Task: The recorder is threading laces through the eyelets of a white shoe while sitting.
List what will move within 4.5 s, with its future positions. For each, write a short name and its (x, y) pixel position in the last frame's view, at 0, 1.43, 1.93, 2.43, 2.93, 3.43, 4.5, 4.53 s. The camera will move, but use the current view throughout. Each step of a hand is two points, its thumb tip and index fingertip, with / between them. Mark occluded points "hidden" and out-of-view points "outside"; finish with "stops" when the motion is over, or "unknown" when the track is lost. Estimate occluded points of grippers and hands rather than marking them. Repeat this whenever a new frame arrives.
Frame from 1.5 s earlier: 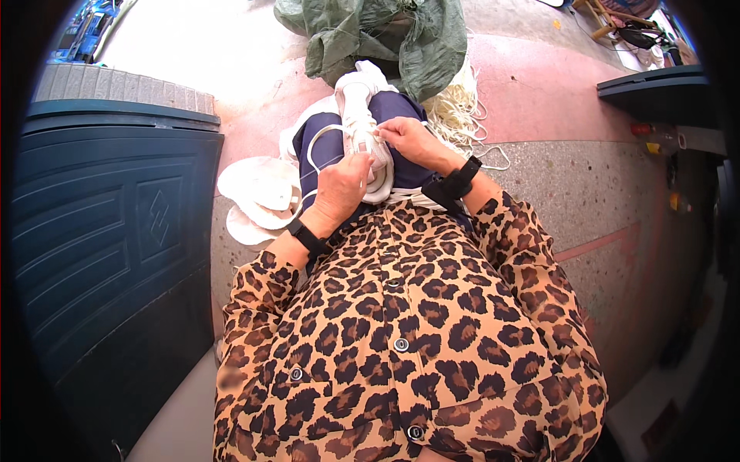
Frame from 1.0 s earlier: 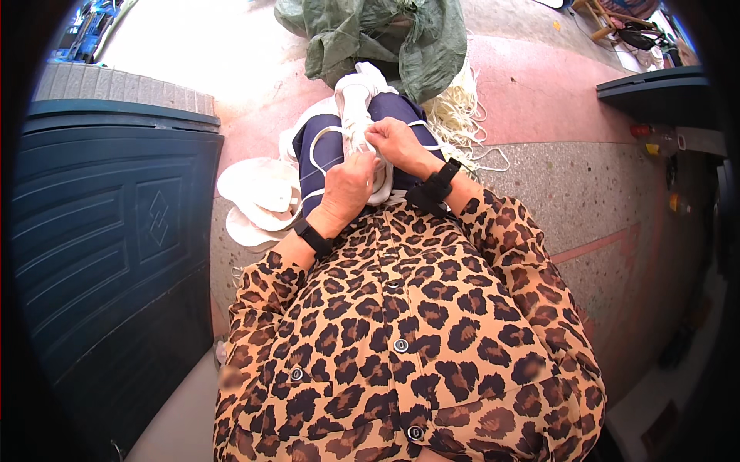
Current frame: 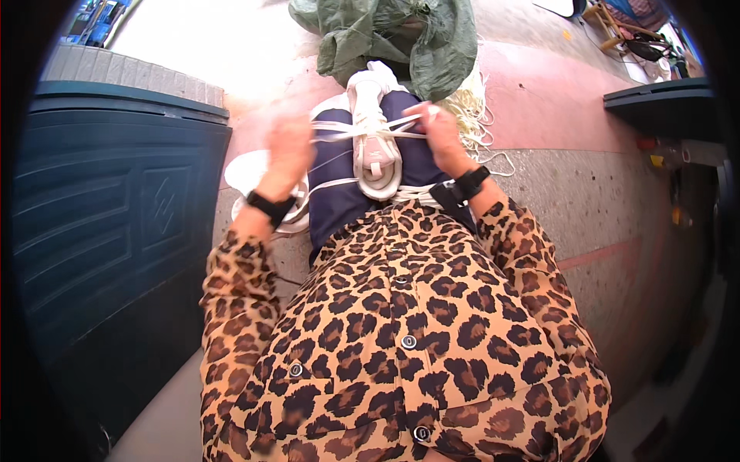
white shoelace: (370, 129) (373, 127) (388, 124) (366, 128) (371, 132) (378, 132) (369, 129) (368, 128)
left hand: (301, 131)/(304, 123) (359, 135)/(358, 131) (381, 124)/(379, 120) (238, 92)/(253, 94) (258, 140)/(265, 137) (350, 141)/(345, 143) (353, 153)/(347, 145) (353, 152)/(347, 144)
right hand: (427, 115)/(414, 117) (393, 125)/(391, 116) (387, 117)/(384, 111) (383, 129)/(378, 118) (409, 141)/(409, 145) (423, 165)/(420, 160) (392, 142)/(401, 141) (393, 143)/(402, 141)

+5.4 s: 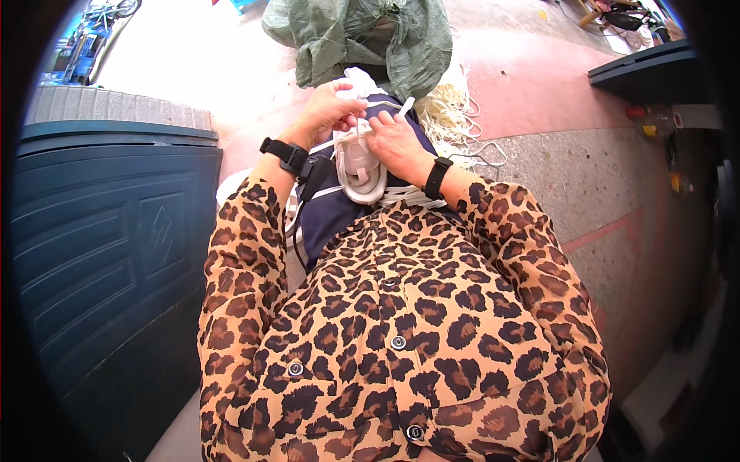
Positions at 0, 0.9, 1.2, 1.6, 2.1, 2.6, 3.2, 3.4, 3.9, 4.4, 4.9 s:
white shoelace: (358, 125) (351, 135) (347, 136) (349, 131) (353, 125) (346, 115) (352, 143) stops
left hand: (365, 105)/(356, 91) (329, 143)/(325, 119) (326, 144)/(318, 123) (329, 147)/(320, 128) (323, 135)/(319, 125) (372, 150)/(380, 137) (264, 139)/(269, 145) (323, 159)/(325, 165) (324, 164)/(324, 166) (334, 158)/(332, 160) (341, 167)/(336, 166)
right hand: (379, 147)/(379, 144) (365, 112)/(367, 121) (351, 150)/(347, 153) (349, 157)/(347, 156) (403, 67)/(387, 87) (363, 49)/(332, 62) (406, 140)/(403, 138) (389, 150)/(393, 153) (384, 154)/(384, 154) (385, 145)/(391, 145) (379, 151)/(387, 152)

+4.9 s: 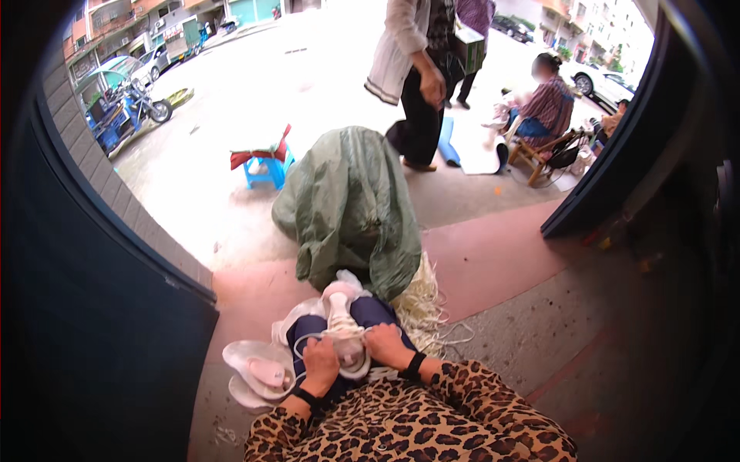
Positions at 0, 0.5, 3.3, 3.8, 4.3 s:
right hand: (364, 341)/(370, 342) (357, 348)/(361, 347) (478, 299)/(481, 291) (554, 357)/(573, 356) (489, 290)/(498, 281)

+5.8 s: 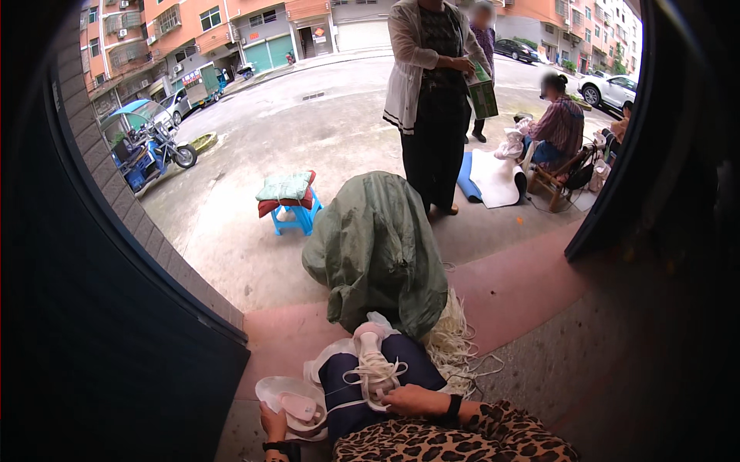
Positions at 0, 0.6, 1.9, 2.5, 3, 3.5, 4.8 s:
white and pink shoe upper: (291, 402) (295, 395) (301, 394) (373, 362) (362, 361) (366, 365) (367, 357)
left hand: (282, 408)/(265, 399) (282, 413)/(267, 397) (313, 423)/(309, 412) (321, 383)/(314, 373) (363, 395)/(360, 382) (364, 406)/(360, 393) (374, 401)/(380, 386)
right hand: (391, 411)/(386, 403) (332, 421)/(320, 404) (312, 415)/(304, 414) (393, 347)/(378, 344) (397, 350)/(390, 356) (397, 377)/(391, 381) (396, 372)/(391, 372)

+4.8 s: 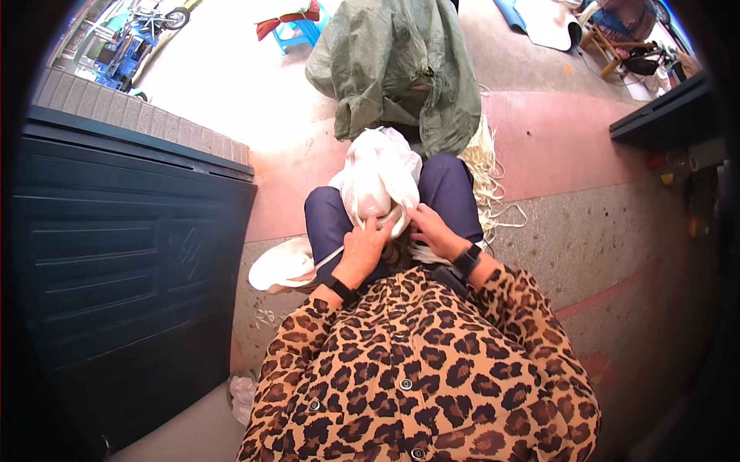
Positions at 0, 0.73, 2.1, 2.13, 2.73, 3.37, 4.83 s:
left hand: (384, 240)/(392, 222) (406, 237)/(414, 224) (370, 195)/(359, 199) (370, 194)/(360, 198) (371, 201)/(364, 206) (384, 216)/(385, 209) (381, 202)/(387, 210)
right hand: (412, 206)/(407, 204) (348, 246)/(326, 224) (403, 199)/(398, 184) (403, 199)/(399, 183) (404, 213)/(398, 194) (447, 220)/(446, 217) (381, 205)/(375, 208)

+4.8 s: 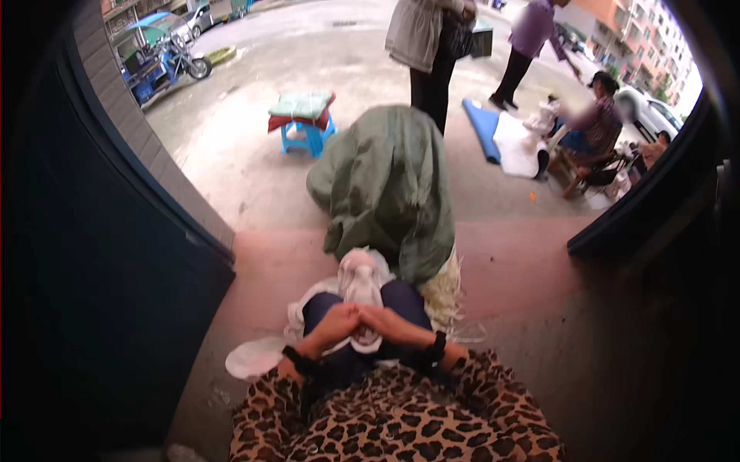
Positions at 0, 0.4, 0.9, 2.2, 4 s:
left hand: (365, 314)/(368, 321) (364, 288)/(359, 280) (364, 285)/(360, 283) (362, 285)/(356, 285) (84, 264)/(81, 264)
right hand: (365, 316)/(358, 318) (379, 276)/(377, 283) (379, 284)/(381, 284) (375, 284)/(377, 288) (492, 285)/(488, 278)

